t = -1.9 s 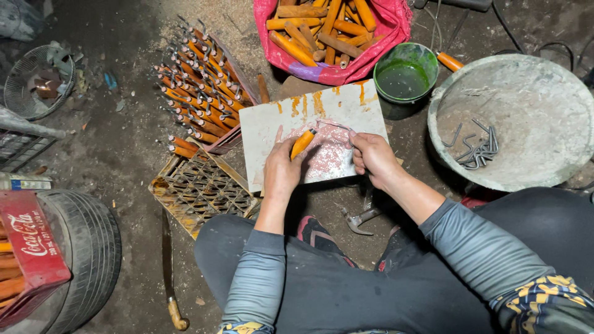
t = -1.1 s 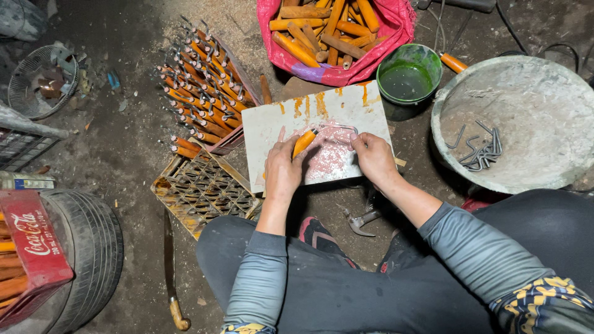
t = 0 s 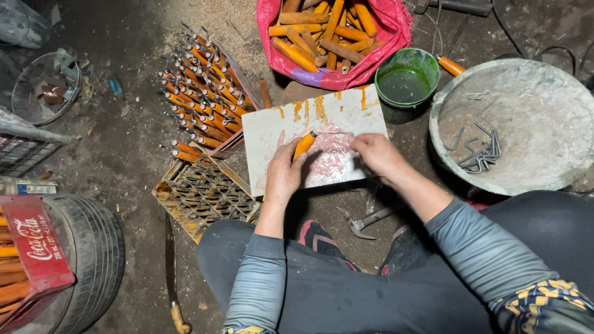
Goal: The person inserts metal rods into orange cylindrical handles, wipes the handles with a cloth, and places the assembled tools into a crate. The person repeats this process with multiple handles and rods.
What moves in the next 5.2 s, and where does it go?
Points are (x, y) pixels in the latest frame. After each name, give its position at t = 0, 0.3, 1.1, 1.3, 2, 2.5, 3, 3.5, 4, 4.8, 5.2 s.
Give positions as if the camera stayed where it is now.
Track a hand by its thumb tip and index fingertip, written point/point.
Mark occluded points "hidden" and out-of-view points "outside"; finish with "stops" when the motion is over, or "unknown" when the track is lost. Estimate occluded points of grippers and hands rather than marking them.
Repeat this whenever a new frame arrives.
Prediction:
orange wooden handle: (298, 153) (300, 157) (298, 170) (303, 171) (301, 170) (300, 164) (301, 172) (310, 177) (310, 181) stops
bent metal rod: (338, 134) (335, 136) (333, 145) (333, 152) (346, 136) (343, 130) (344, 145) (340, 161) (340, 163) stops
left hand: (305, 153)/(298, 137) (306, 163)/(304, 145) (304, 171)/(306, 163) (304, 169)/(308, 164) (299, 164)/(306, 159) (297, 160)/(305, 153) (302, 168)/(306, 160) (311, 166)/(322, 165) (319, 180)/(323, 173) (318, 184)/(320, 174) (315, 171)/(323, 170)
right hand: (350, 138)/(352, 150) (347, 143)/(353, 143) (350, 151)/(351, 146) (352, 160)/(344, 153) (373, 138)/(376, 134) (367, 139)/(367, 147) (367, 150)/(370, 147) (353, 169)/(353, 163) (354, 167)/(354, 161) (360, 168)/(358, 161) (369, 168)/(360, 162)

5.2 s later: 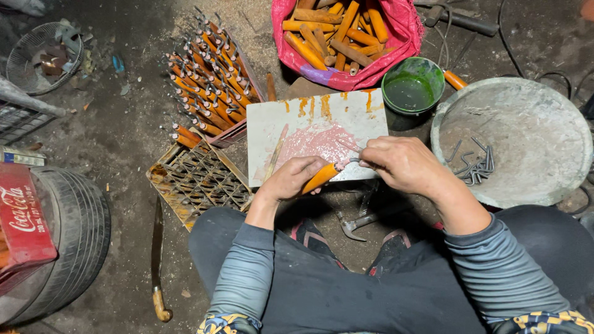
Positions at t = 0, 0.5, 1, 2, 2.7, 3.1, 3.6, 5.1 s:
orange wooden handle: (316, 179) (316, 180) (337, 158) (323, 174) (323, 167) (325, 168) (308, 160) (338, 171)
bent metal rod: (352, 161) (347, 164) (325, 106) (298, 119) (299, 110) (299, 110) (283, 116) (338, 143)
left hand: (321, 165)/(328, 166) (321, 165)/(329, 170) (329, 137)/(334, 129) (333, 145)/(311, 127) (303, 142)/(263, 115) (326, 152)/(293, 119) (319, 144)/(289, 114) (354, 165)/(336, 141)
right hand: (375, 167)/(367, 159) (367, 172)/(358, 164) (338, 161)/(334, 155) (332, 170)/(322, 186) (335, 157)/(321, 181) (342, 156)/(318, 177) (381, 109)/(383, 111) (363, 179)/(353, 152)

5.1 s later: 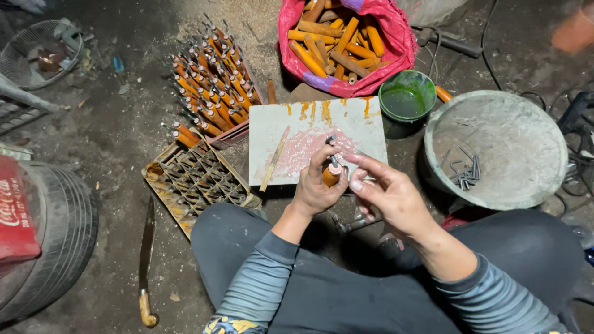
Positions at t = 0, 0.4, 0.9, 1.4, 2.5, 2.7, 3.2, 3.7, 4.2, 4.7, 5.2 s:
orange wooden handle: (330, 177) (331, 176) (327, 175) (327, 175) (297, 153) (299, 151) (306, 153) (323, 164) (340, 171) (341, 170) (345, 178)
bent metal rod: (331, 151) (333, 149) (327, 144) (325, 145) (285, 124) (286, 123) (296, 124) (319, 133) (344, 139) (345, 140) (363, 146)
left hand: (345, 172)/(331, 148) (351, 179)/(332, 147) (340, 171)/(327, 145) (345, 173)/(326, 145) (307, 144)/(285, 122) (312, 141)/(287, 121) (317, 145)/(295, 121) (338, 157)/(319, 129) (358, 178)/(349, 139) (357, 170)/(345, 136) (360, 188)/(363, 145)
right hand: (355, 183)/(346, 158) (350, 189)/(341, 164) (340, 202)/(341, 158) (346, 189)/(336, 164) (366, 159)/(359, 141) (349, 176)/(346, 158) (355, 186)/(348, 164) (361, 167)/(379, 162) (344, 197)/(348, 163) (347, 193)/(359, 152) (357, 189)/(356, 161)

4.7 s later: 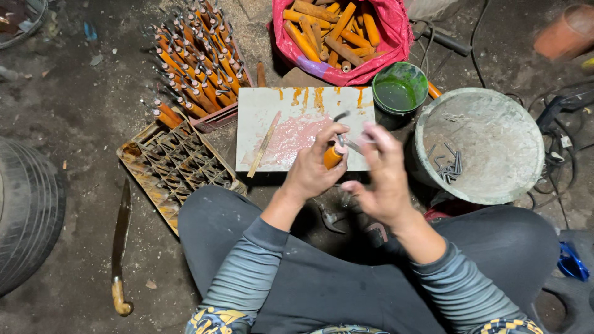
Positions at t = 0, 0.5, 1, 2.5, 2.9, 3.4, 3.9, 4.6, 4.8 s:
orange wooden handle: (331, 159) (334, 166) (336, 168) (333, 153) (328, 150) (316, 149) (333, 146) (342, 162) (343, 161)
bent metal rod: (337, 128) (354, 136) (357, 138) (335, 120) (327, 115) (313, 121) (332, 114) (346, 130) (344, 128)
left hand: (347, 159)/(339, 124) (348, 178)/(355, 134) (340, 177)/(358, 139) (344, 154)/(336, 119) (338, 150)/(330, 115) (325, 149)/(314, 114) (340, 151)/(334, 113) (343, 169)/(348, 129) (353, 165)/(348, 127)
right hand: (338, 182)/(353, 140) (347, 178)/(349, 150) (350, 171)/(350, 151) (357, 164)/(369, 145) (433, 87)/(438, 80) (392, 96)/(391, 96) (429, 89)/(446, 78) (359, 169)/(351, 153) (365, 175)/(370, 144)

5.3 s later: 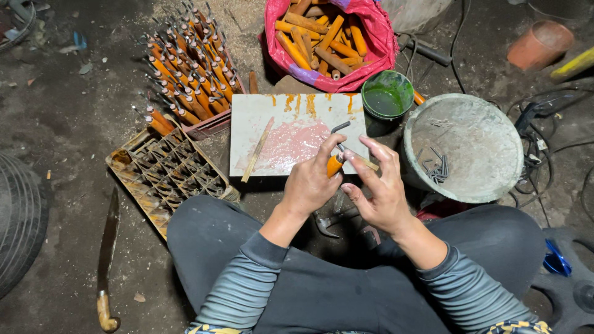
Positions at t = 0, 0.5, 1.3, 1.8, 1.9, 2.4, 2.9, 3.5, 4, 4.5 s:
right hand: (341, 186)/(344, 156) (343, 182)/(350, 154) (341, 186)/(346, 158) (332, 205)/(348, 160) (334, 204)/(356, 156) (343, 190)/(345, 162) (331, 195)/(335, 166) (337, 183)/(338, 161) (339, 184)/(346, 158) (336, 188)/(349, 153)

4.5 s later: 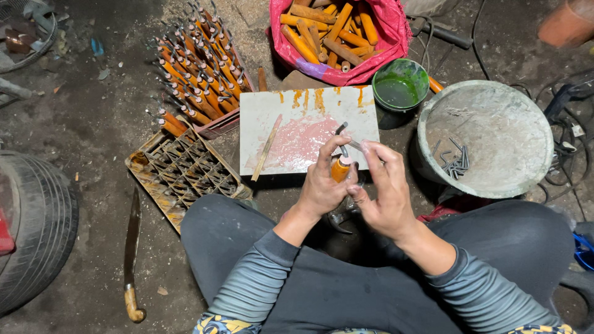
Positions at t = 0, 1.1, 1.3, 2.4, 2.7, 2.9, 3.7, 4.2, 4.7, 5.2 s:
orange wooden handle: (340, 172) (335, 167) (343, 161) (337, 161) (341, 171) (348, 175) (349, 178) (347, 181) (343, 171) (343, 167)
bent metal rod: (340, 138) (322, 113) (331, 107) (329, 113) (342, 119) (350, 127) (355, 130) (354, 129) (330, 115) (332, 111)
left hand: (355, 170)/(343, 136) (335, 143)/(303, 116) (325, 140)/(308, 124) (336, 143)/(345, 141) (347, 155)/(349, 147) (352, 165)/(354, 148) (354, 168)/(358, 159) (351, 167)/(359, 162) (346, 144)/(350, 144) (345, 148)/(343, 147)
right hand: (347, 186)/(359, 150) (340, 160)/(328, 179) (357, 152)/(336, 174) (350, 160)/(337, 178) (358, 152)/(363, 139) (352, 156)/(356, 143) (364, 153)/(362, 152) (373, 146)/(370, 149) (362, 156)/(336, 178) (362, 151)/(335, 175)

